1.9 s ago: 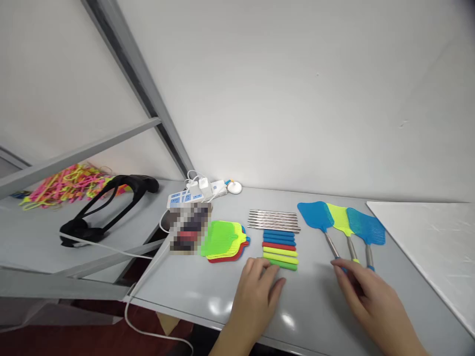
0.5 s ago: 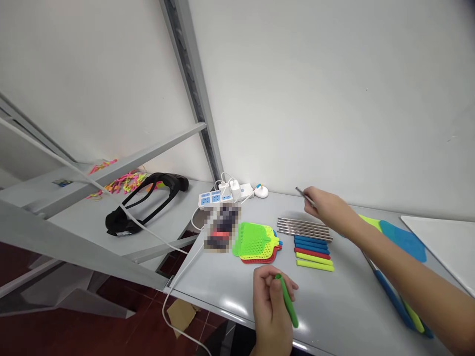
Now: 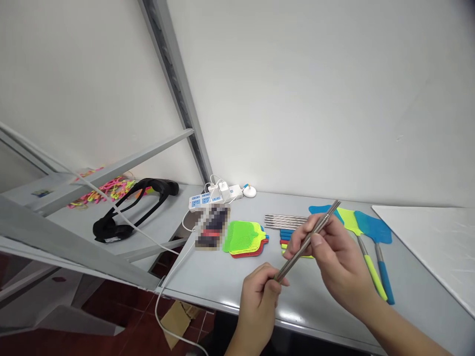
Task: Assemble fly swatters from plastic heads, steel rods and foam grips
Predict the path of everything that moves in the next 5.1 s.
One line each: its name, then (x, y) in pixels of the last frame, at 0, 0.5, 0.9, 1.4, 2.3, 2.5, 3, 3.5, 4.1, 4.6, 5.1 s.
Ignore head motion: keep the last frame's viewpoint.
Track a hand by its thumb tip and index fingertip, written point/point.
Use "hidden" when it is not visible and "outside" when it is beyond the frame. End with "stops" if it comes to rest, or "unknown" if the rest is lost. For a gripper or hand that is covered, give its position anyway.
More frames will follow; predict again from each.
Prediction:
green foam grip: (277, 280) (284, 276) (293, 282) (279, 280) (250, 277) (217, 270) (208, 274) (243, 274) (285, 275) (288, 277) (292, 284)
telescopic steel rod: (307, 241) (304, 249) (322, 253) (332, 242) (252, 246) (218, 252) (211, 254) (241, 241) (305, 257) (312, 261) (319, 272)
green swatter head: (240, 236) (240, 236) (240, 236) (240, 236) (240, 236) (240, 236) (233, 242) (295, 230) (359, 247) (362, 248) (365, 255)
left hand: (277, 275)/(288, 289) (299, 273)/(299, 278) (263, 249)/(288, 264) (249, 244)/(275, 251) (244, 259)/(257, 269) (218, 271)/(226, 282) (214, 274)/(218, 278) (241, 260)/(246, 264) (294, 270)/(294, 284) (299, 274)/(299, 286) (306, 282)/(309, 294)
right hand: (311, 230)/(306, 231) (298, 248)/(299, 251) (318, 230)/(310, 250) (323, 234)/(314, 266) (257, 222)/(247, 239) (236, 229)/(232, 225) (233, 262)/(235, 237) (306, 244)/(301, 238) (344, 253)/(342, 262) (344, 253)/(354, 273) (351, 261)/(360, 290)

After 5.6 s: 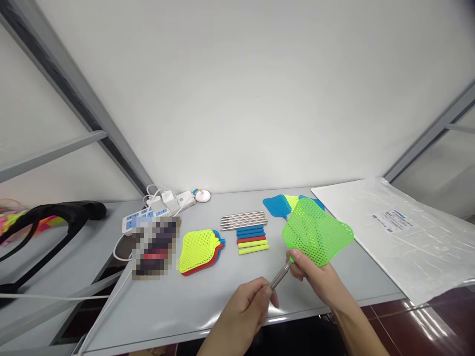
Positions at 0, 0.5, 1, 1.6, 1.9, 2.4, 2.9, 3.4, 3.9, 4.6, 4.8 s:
green foam grip: hidden hidden hidden outside outside outside (120, 312) (180, 270) (209, 274) (160, 300) (208, 286)
telescopic steel rod: (281, 275) (278, 283) (293, 279) (270, 324) outside outside (304, 298) (303, 260) (301, 259) (279, 265) (270, 268)
green swatter head: (316, 232) (315, 246) (396, 250) (460, 337) outside outside outside hidden hidden (373, 236) (350, 247)
left hand: (270, 285)/(277, 310) (278, 289)/(282, 302) (241, 301)/(238, 318) outside/(255, 328) outside outside (222, 297)/(239, 295) (187, 261)/(204, 263) (217, 263)/(235, 268) (140, 281)/(152, 283) (177, 270)/(192, 283)
right hand: (293, 252)/(302, 273) (277, 272)/(283, 287) (343, 247)/(352, 274) (363, 295)/(366, 333) (348, 338)/outside (389, 322)/outside (310, 280)/(320, 312) (342, 244)/(353, 269) (309, 242)/(316, 268) (346, 231)/(329, 221) (299, 240)/(278, 238)

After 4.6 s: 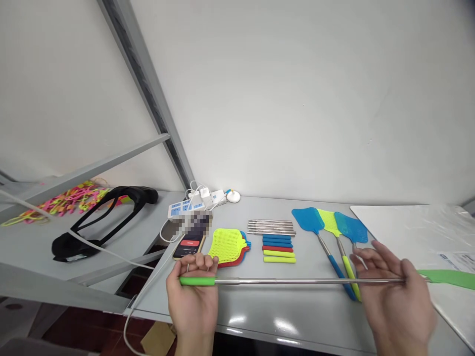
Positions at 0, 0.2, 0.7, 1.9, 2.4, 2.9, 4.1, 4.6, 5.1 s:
green foam grip: (197, 281) (239, 281) (220, 272) (366, 261) hidden hidden hidden (352, 275) (352, 275)
telescopic steel rod: (312, 281) (302, 280) (278, 265) (354, 240) (338, 243) hidden hidden hidden (338, 248)
green swatter head: (450, 279) (411, 285) (363, 255) (339, 208) (320, 214) (315, 218) stops
yellow foam grip: (280, 260) (280, 260) (280, 260) (280, 260) (280, 260) (280, 260) (284, 272) (250, 273) (274, 276)
telescopic steel rod: (270, 221) (270, 221) (270, 221) (270, 221) (270, 221) (270, 221) (268, 220) (321, 214) (300, 248)
left hand: (184, 260)/(193, 264) (214, 259)/(225, 274) (204, 257)/(205, 269) (262, 264)/(261, 265) (262, 265)/(264, 268) (266, 268)/(270, 264) (267, 283)/(273, 278) (246, 273)/(250, 272) (278, 278)/(282, 280)
right hand: (401, 262)/(378, 246) (337, 260)/(312, 252) (352, 253)/(345, 240) (360, 251)/(356, 250) (344, 256)/(340, 245) (331, 244)/(326, 235) (263, 221)/(262, 215) (319, 209)/(312, 207) (287, 245)/(285, 250)

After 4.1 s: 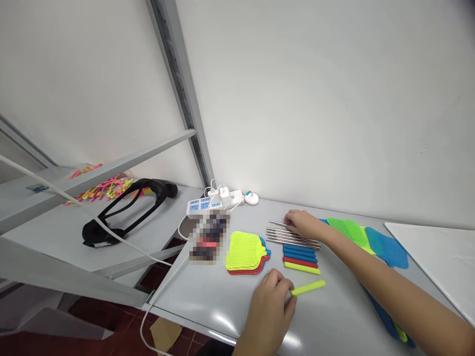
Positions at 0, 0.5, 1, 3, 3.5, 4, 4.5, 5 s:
yellow foam grip: (307, 288) (275, 286) (298, 291) hidden (219, 288) (215, 283) (222, 315) outside
telescopic steel rod: (288, 226) (370, 233) (346, 272) (286, 278) (218, 266) (215, 262) (235, 279) outside
yellow swatter head: (244, 251) (244, 251) (244, 251) (244, 251) (239, 251) (240, 252) (295, 274) outside
left hand: (289, 298)/(296, 294) (273, 288)/(275, 286) (306, 297)/(310, 299) (296, 284)/(300, 291) (217, 290)/(224, 286) (213, 284)/(221, 283) (229, 304)/(236, 293) outside
right hand: (284, 228)/(282, 220) (369, 226)/(359, 224) (329, 266)/(327, 272) (272, 284)/(269, 296) (234, 269)/(235, 230) (239, 262)/(234, 228) (303, 265)/(301, 256) outside

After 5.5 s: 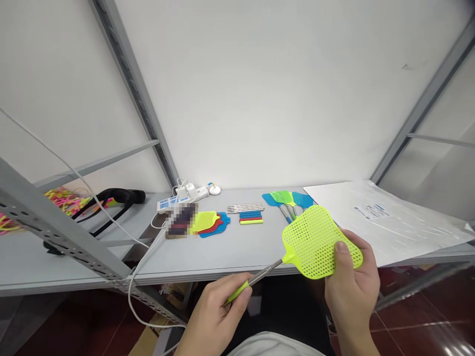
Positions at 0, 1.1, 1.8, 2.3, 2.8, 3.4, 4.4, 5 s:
yellow foam grip: (237, 292) (241, 302) (237, 307) hidden hidden (241, 287) (220, 230) (187, 240)
telescopic steel rod: (265, 272) (269, 280) (263, 283) (264, 279) (255, 278) (267, 269) (268, 217) (266, 216)
yellow swatter head: (319, 243) (324, 245) (309, 245) (310, 249) (302, 250) (314, 234) (303, 196) (304, 181)
left hand: (247, 292)/(252, 277) (252, 302)/(260, 288) (254, 301)/(261, 305) (250, 299)/(257, 297) (243, 292)/(251, 292) (240, 287)/(242, 301) (244, 236)/(251, 248) (211, 227)/(211, 250)
right hand: (339, 242)/(339, 234) (298, 256)/(302, 271) (289, 258)/(296, 278) (286, 257)/(292, 281) (267, 269)/(271, 292) (289, 250)/(297, 263) (267, 212)/(262, 221) (290, 204)/(285, 211)

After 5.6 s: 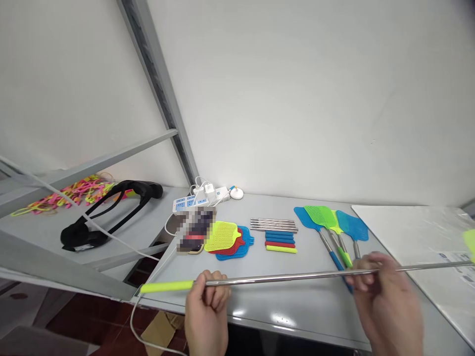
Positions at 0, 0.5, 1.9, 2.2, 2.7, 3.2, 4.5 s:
yellow foam grip: (168, 287) (174, 280) (242, 304) (203, 286) (185, 277) (246, 277) (357, 286)
telescopic steel rod: (327, 274) (331, 277) (348, 270) (325, 275) (289, 268) (287, 268) (341, 231)
yellow swatter head: (470, 245) hidden (449, 237) (443, 259) (418, 262) (342, 256) (332, 210)
left hand: (209, 270)/(210, 302) (213, 266)/(211, 298) (244, 281)/(251, 316) (210, 270)/(214, 301) (205, 262)/(206, 289) (258, 260)/(263, 291) (269, 256)/(268, 254)
right hand: (374, 258)/(365, 262) (358, 271)/(346, 273) (307, 281)/(295, 280) (360, 267)/(349, 268) (381, 253)/(383, 264) (311, 260)/(309, 264) (340, 231)/(345, 237)

